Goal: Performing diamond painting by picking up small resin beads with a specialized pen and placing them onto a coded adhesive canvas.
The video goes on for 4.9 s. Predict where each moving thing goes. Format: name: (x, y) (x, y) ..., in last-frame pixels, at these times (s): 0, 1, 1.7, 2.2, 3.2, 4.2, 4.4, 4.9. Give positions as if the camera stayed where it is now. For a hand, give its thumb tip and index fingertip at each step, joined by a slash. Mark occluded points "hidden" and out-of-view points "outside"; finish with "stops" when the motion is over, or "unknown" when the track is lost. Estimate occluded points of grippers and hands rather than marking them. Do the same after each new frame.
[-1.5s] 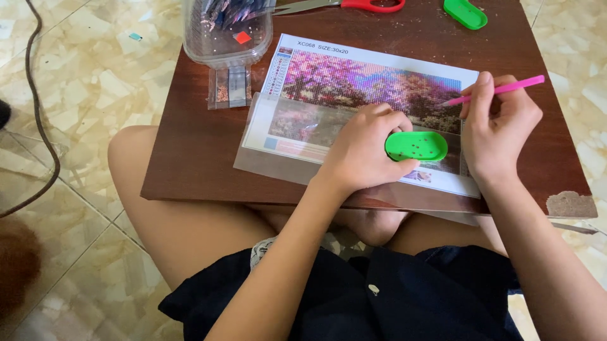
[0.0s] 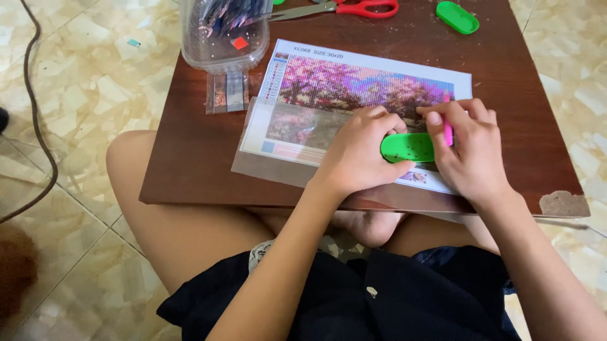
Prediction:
pink diamond painting pen: (448, 119) (481, 134) (485, 133) (477, 126) (477, 125) (572, 126) (563, 132) (566, 137)
green oval bead tray: (411, 148) (430, 140) (432, 137) (426, 132) (426, 131) (428, 143) stops
small clear bag of dark beads: hidden hidden hidden hidden (161, 27) (410, 75) (471, 84) (458, 86)
left hand: (410, 163)/(399, 141) (386, 93)/(389, 75) (204, 21)/(213, 7) (217, 26)/(209, 13) outside/(172, 14) (388, 67)/(388, 60) (442, 81)/(447, 79) (428, 94)/(434, 93)
right hand: (432, 118)/(421, 112) (428, 162)/(449, 134) (429, 160)/(451, 134) (428, 158)/(449, 133) (424, 156)/(446, 131) (545, 111)/(532, 122) (548, 109)/(519, 131) (541, 120)/(536, 122)

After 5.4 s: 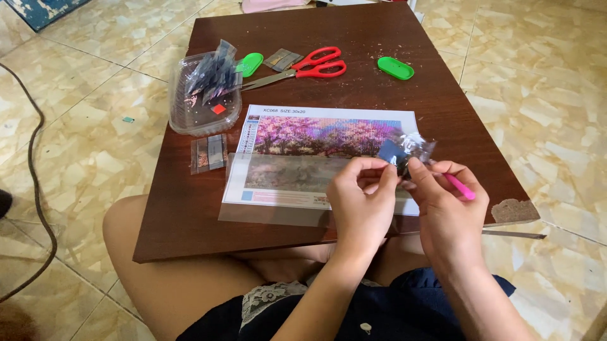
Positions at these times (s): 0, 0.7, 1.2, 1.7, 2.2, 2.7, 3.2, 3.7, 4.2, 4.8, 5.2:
pink diamond painting pen: (451, 180) (430, 161) (427, 156) (420, 159) (418, 158) (417, 160) (422, 160) (422, 160) (423, 158) (424, 157) (432, 158)
small clear bag of dark beads: (405, 152) (382, 164) (378, 160) (377, 161) (379, 159) (376, 160) (379, 160) (381, 159) (382, 155) (382, 152) (389, 153)
left hand: (392, 169)/(389, 166) (364, 185)/(351, 156) (372, 164)/(367, 159) (368, 168)/(362, 164) (367, 164)/(361, 165) (366, 163)/(361, 163) (369, 166)/(364, 164) (371, 163)/(366, 162) (373, 161)/(367, 159) (370, 162)/(365, 158) (367, 158)/(365, 153)
right hand: (415, 157)/(430, 165) (393, 169)/(413, 164) (390, 169)/(413, 162) (384, 169)/(404, 166) (384, 170)/(404, 168) (384, 170)/(404, 168) (386, 171)/(406, 171) (388, 172)/(408, 168) (388, 170)/(409, 166) (388, 167)/(412, 163) (393, 166)/(418, 162)

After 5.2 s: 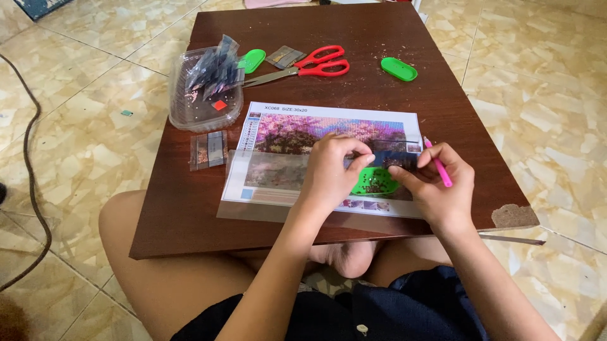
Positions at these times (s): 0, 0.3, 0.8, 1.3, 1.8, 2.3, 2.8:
pink diamond painting pen: (437, 162) (451, 169) (452, 172) (446, 175) (439, 179) (456, 175) (456, 165)
small clear bag of dark beads: (395, 155) (418, 144) (477, 132) (466, 146) (264, 97) (197, 60) hidden
clear plastic container of bead bags: (206, 89) (206, 89) (206, 89) (206, 89) (206, 89) (206, 89) (212, 75)
left hand: (373, 160)/(371, 155) (371, 156)/(371, 153) (412, 146)/(412, 146) (458, 129)/(458, 134) (248, 92)/(257, 100) (188, 71)/(189, 70) (223, 95)/(210, 89)
right hand: (397, 169)/(423, 165) (404, 156)/(429, 162) (468, 139)/(461, 136) (446, 151)/(439, 151) (402, 164)/(419, 165) (418, 156)/(432, 161) (420, 150)/(434, 153)

